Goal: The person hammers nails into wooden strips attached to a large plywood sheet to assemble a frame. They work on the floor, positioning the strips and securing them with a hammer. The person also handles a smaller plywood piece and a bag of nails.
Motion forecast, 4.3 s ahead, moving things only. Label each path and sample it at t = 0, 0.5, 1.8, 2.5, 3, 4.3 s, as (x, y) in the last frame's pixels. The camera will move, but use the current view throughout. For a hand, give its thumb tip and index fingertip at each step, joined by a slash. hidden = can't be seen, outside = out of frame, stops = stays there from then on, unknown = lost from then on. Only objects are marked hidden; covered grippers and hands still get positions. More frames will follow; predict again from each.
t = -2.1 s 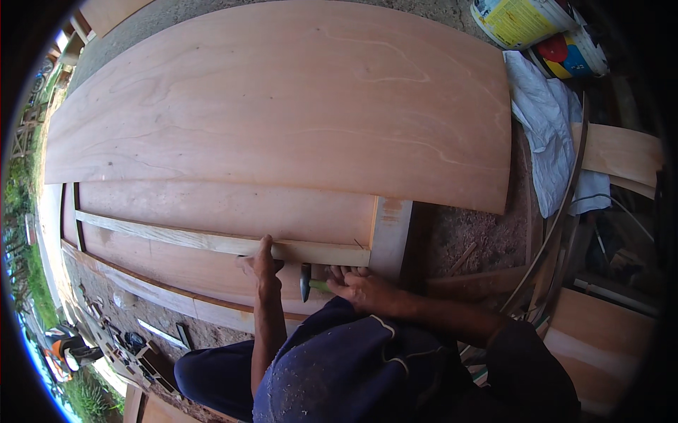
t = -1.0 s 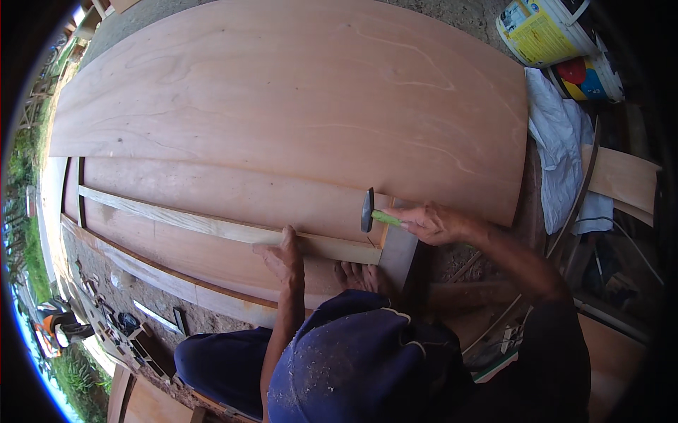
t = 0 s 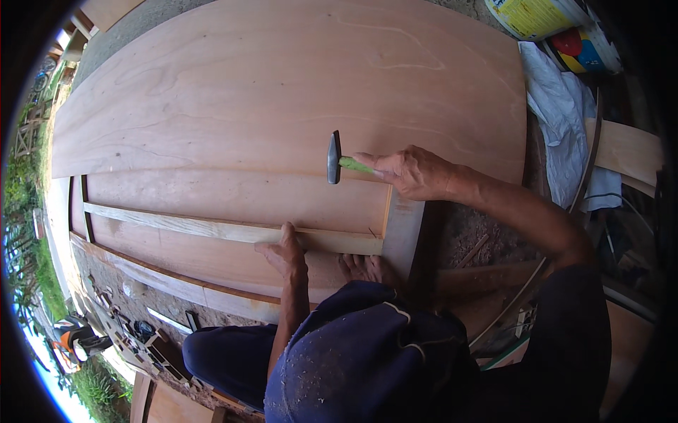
hammer with green handle: (353, 164) (379, 226) (346, 144) (372, 213) (359, 173) (399, 202)
left hand: (288, 225)/(269, 238) (287, 224)/(267, 237) (285, 225)/(265, 237) (289, 223)/(269, 236) (291, 221)/(272, 234) (310, 241)/(313, 211)
right hand: (381, 187)/(358, 180) (405, 233)/(389, 210) (382, 167)/(356, 154) (384, 198)/(362, 192) (390, 190)/(369, 170) (399, 224)/(409, 215)

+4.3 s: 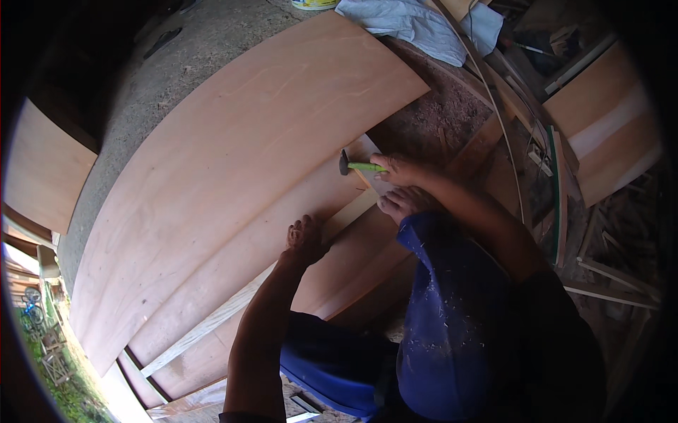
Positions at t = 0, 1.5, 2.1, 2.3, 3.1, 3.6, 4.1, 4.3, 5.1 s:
hammer with green handle: (362, 166) (427, 225) (405, 200) (400, 195) (410, 201) (441, 186) (425, 187) (405, 202) (397, 210)
left hand: (331, 247)/(314, 224) (372, 183)/(368, 182) (364, 188)/(368, 182) (364, 190)/(368, 183) (373, 186)/(373, 182) (376, 187)/(373, 184) (377, 187)/(373, 181) (375, 186)/(369, 180) (356, 225)/(344, 192)
right hand: (377, 180)/(377, 168) (422, 229)/(418, 231) (403, 230)/(415, 202) (399, 231)/(411, 200) (412, 219)/(416, 197) (427, 207)/(431, 189) (413, 218)/(406, 200) (411, 219)/(409, 201) (404, 237)/(407, 215)

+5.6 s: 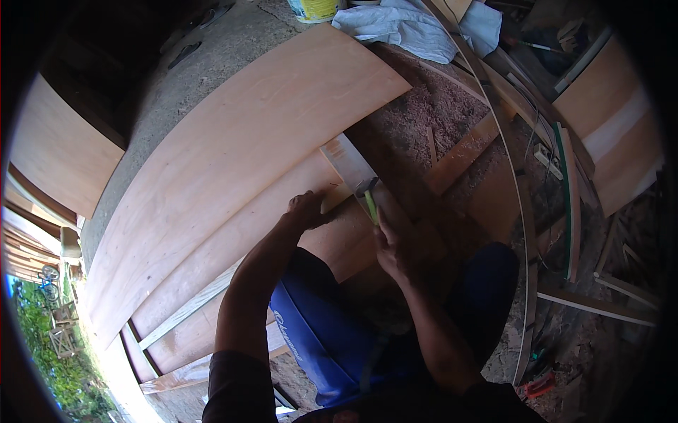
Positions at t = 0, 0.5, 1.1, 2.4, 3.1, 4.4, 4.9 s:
hammer with green handle: (371, 206) (386, 186) (440, 170) (377, 198) (399, 186) (445, 179) (393, 191)
left hand: (335, 216)/(326, 189) (329, 219)/(324, 193) (332, 218)/(322, 197) (327, 218)/(319, 198) (354, 151)/(338, 119) (348, 154)/(348, 135) (348, 153)/(348, 135)
right hand: (381, 230)/(381, 208) (387, 215)/(392, 195) (407, 200)/(417, 180) (400, 204)/(406, 181) (392, 219)/(399, 200) (399, 217)/(410, 193) (391, 231)/(405, 204)

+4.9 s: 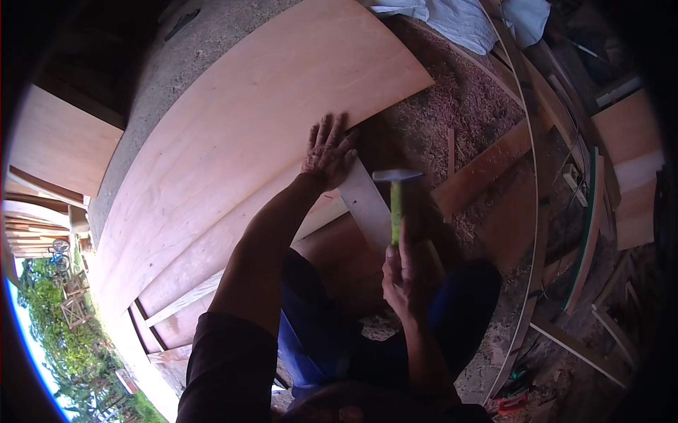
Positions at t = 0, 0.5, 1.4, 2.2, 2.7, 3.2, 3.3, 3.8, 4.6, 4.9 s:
hammer with green handle: (397, 211) (367, 225) (364, 225) (419, 218) (377, 219) (360, 210) (370, 197) (321, 174) (305, 176) (255, 172)
left hand: (353, 151)/(354, 129) (353, 151)/(355, 130) (355, 146)/(357, 126) (358, 149)/(358, 131) (302, 205)/(287, 183) (268, 232)/(263, 233) (268, 229)/(264, 230) (262, 222)/(264, 226) stops
right hand: (388, 256)/(408, 228) (374, 260)/(385, 234) (374, 255)/(385, 226) (371, 261)/(383, 230) (389, 250)/(385, 219) (384, 245)/(376, 214) (389, 241)/(381, 211) (346, 176)/(333, 166) (328, 175)/(314, 167) (298, 188)/(282, 175)

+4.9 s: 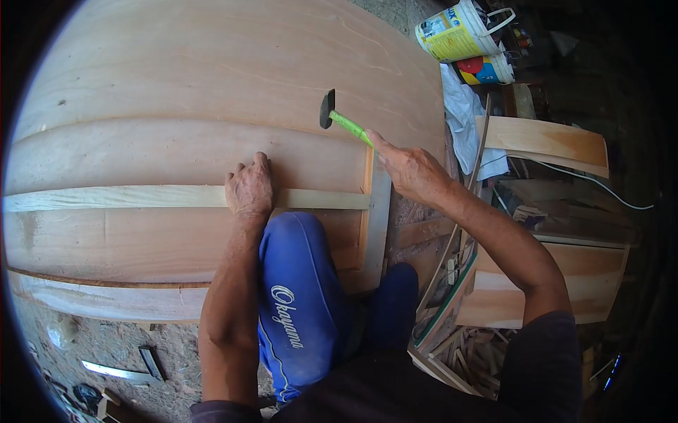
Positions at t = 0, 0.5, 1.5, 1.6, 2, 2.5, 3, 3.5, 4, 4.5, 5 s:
hammer with green handle: (350, 126) (377, 171) (371, 134) (378, 177) (382, 190) (373, 176) (420, 221) (422, 230) (425, 238) (428, 247) (428, 247)
large loose plywood sheet: (231, 60) (231, 60) (231, 60) (231, 60) (231, 60) (231, 60) (231, 60) (231, 60) (231, 60) (232, 39) (234, 38)
left hand: (268, 165)/(261, 169) (274, 167)/(268, 170) (268, 169)/(264, 170) (275, 171)/(270, 172) (273, 171)/(268, 172) (271, 170)/(265, 172) (271, 166)/(263, 168) (267, 163)/(256, 165) (266, 163)/(252, 164) (165, 101)/(167, 100) (242, 67)/(239, 66)
right hand: (393, 177)/(375, 153) (409, 179)/(386, 158) (409, 184)/(392, 158) (415, 201)/(400, 178) (415, 208)/(398, 186) (410, 210)/(397, 180) (409, 235)/(413, 222) (387, 196)/(389, 191) (362, 161)/(379, 156) (357, 161)/(366, 156) (383, 159)/(381, 155)

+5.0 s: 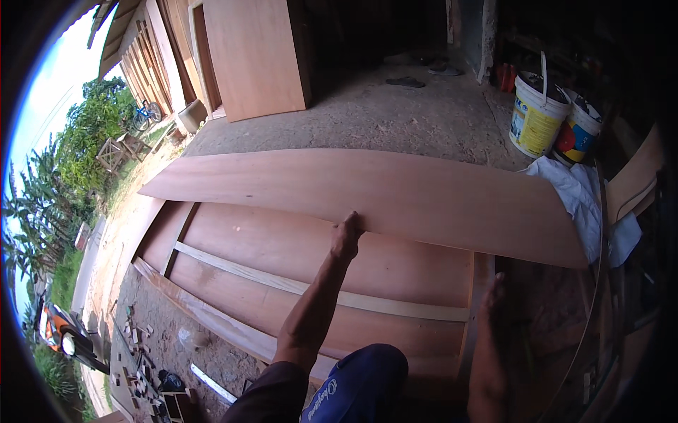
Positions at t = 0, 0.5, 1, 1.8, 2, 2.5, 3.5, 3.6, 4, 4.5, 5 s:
hammer with green handle: (528, 354) (528, 354) (528, 354) (528, 354) (528, 354) (528, 354) (538, 346) (524, 348) (512, 346) (525, 335) (419, 380)
large loose plywood sheet: (371, 194) (428, 199) (461, 189) (469, 224) stops
left hand: (361, 217)/(360, 216) (450, 226)/(455, 232) (495, 254)/(490, 254) outside outside outside outside outside outside outside outside
right hand: (498, 274)/(501, 272) (495, 277)/(501, 272) (481, 277)/(489, 269) (456, 343)/(460, 329) (422, 414)/(424, 401) outside (545, 374)/(552, 375) (541, 366)/(543, 370) (514, 348)/(520, 351) (521, 345)/(527, 343) (432, 398)/(442, 384)

